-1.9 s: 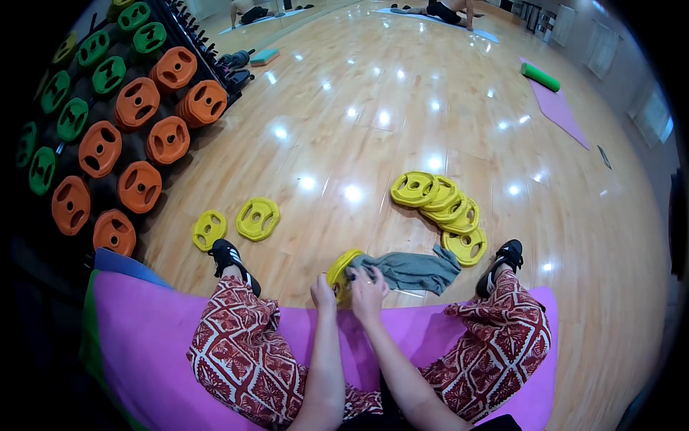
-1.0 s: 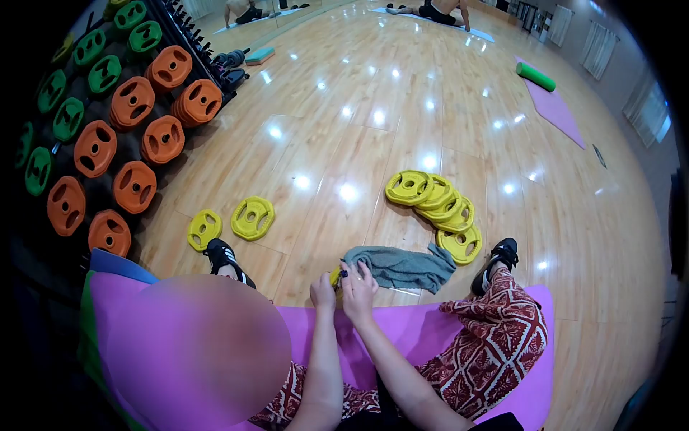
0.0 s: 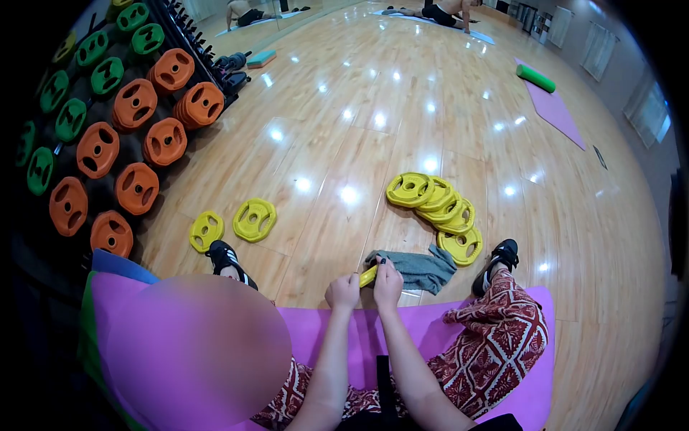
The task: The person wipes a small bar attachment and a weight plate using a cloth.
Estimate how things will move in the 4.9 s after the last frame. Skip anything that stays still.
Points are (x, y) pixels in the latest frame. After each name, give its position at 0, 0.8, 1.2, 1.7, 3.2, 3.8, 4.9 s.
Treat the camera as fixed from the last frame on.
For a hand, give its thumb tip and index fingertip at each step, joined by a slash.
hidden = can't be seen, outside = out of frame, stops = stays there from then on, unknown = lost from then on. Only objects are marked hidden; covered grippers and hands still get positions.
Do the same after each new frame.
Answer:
yellow weight plate: (367, 277) (350, 277) (364, 274) (345, 274) (355, 281) (360, 274) (346, 275)
left hand: (353, 273)/(353, 281) (340, 274)/(339, 281) (347, 272)/(347, 282) (329, 271)/(334, 278) (348, 276)/(347, 284) (345, 270)/(346, 281) (331, 271)/(336, 277)
right hand: (383, 264)/(377, 260) (358, 274)/(356, 263) (382, 265)/(378, 260) (360, 270)/(355, 261) (365, 277)/(364, 269) (375, 266)/(369, 260) (365, 265)/(358, 258)

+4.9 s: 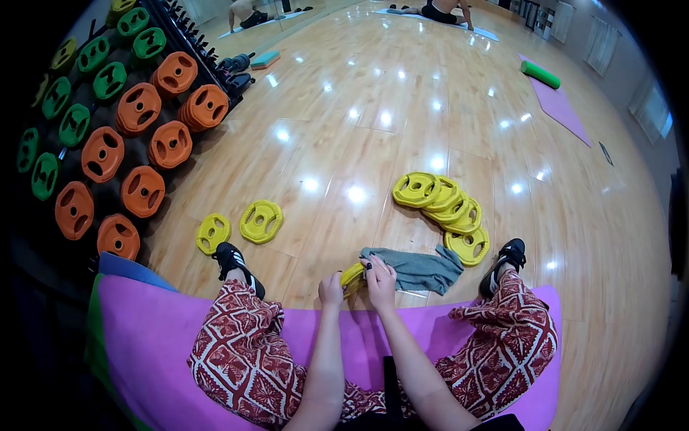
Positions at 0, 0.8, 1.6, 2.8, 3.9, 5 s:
yellow weight plate: (352, 277) (349, 279) (362, 279) (357, 296) (358, 290) (377, 292)
grey-green cloth: (416, 269) (419, 269) (416, 270) (409, 268) (392, 264) (383, 264)
left hand: (337, 273)/(342, 279) (325, 277)/(335, 282) (342, 277)/(341, 282) (337, 292)/(350, 283) stops
right hand: (370, 267)/(363, 260) (397, 257)/(387, 248) (394, 266)/(385, 261) (359, 285)/(359, 273) (363, 304)/(359, 286) (345, 297)/(343, 278)

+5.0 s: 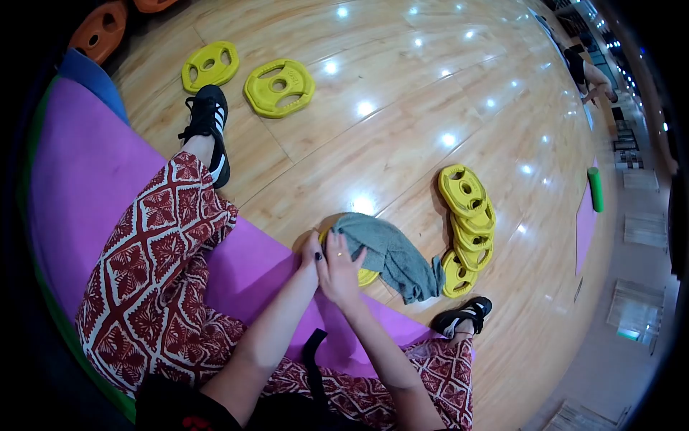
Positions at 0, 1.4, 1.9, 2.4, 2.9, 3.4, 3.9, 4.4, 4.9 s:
grey-green cloth: (390, 252) (392, 253) (395, 255) (394, 254) (398, 256) (404, 261) (405, 262) stops
right hand: (320, 257)/(333, 232) (334, 244)/(345, 231) (349, 230)/(360, 226) (336, 244)/(344, 239) (338, 236)/(369, 217) (363, 229)/(371, 216) (366, 228)/(377, 218) (365, 231)/(376, 220) (371, 239)/(385, 212)

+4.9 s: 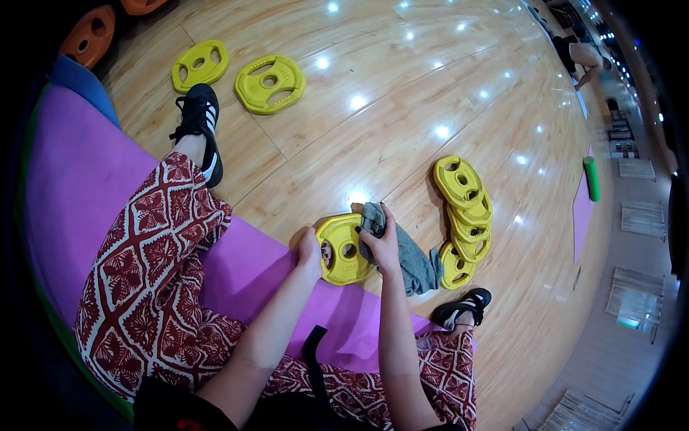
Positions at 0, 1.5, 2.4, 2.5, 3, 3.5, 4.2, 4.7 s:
right hand: (366, 233)/(380, 205) (345, 227)/(369, 209) (356, 222)/(372, 208) (366, 220)/(376, 206) (350, 223)/(380, 205) (373, 223)/(384, 207) (363, 222)/(378, 205) (364, 218)/(379, 209)

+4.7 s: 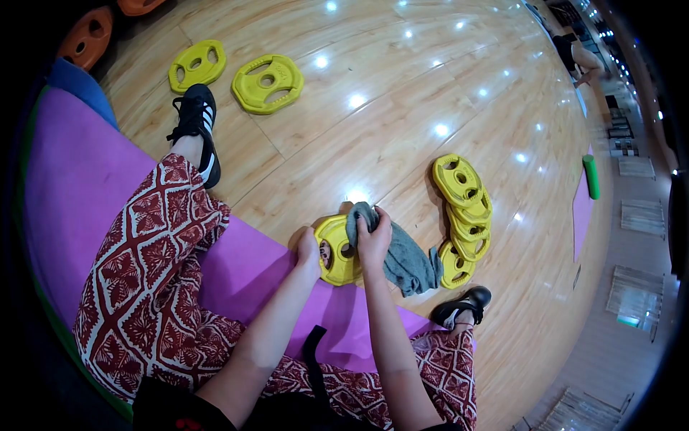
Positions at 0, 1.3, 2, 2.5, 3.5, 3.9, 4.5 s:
grey-green cloth: (401, 253) (405, 255) (410, 257) (413, 260) (392, 254) (395, 256) (398, 259)
left hand: (313, 228)/(328, 236) (313, 227)/(331, 228) (314, 230)/(331, 237) (313, 227)/(322, 241) (314, 229)/(328, 235) (309, 225)/(326, 229) (318, 221)/(341, 225)
right hand: (362, 217)/(377, 208) (367, 224)/(371, 213) (381, 226)/(381, 216) (393, 231)/(394, 222) (339, 229)/(345, 214) (329, 226)/(347, 210) (347, 232)/(369, 212)

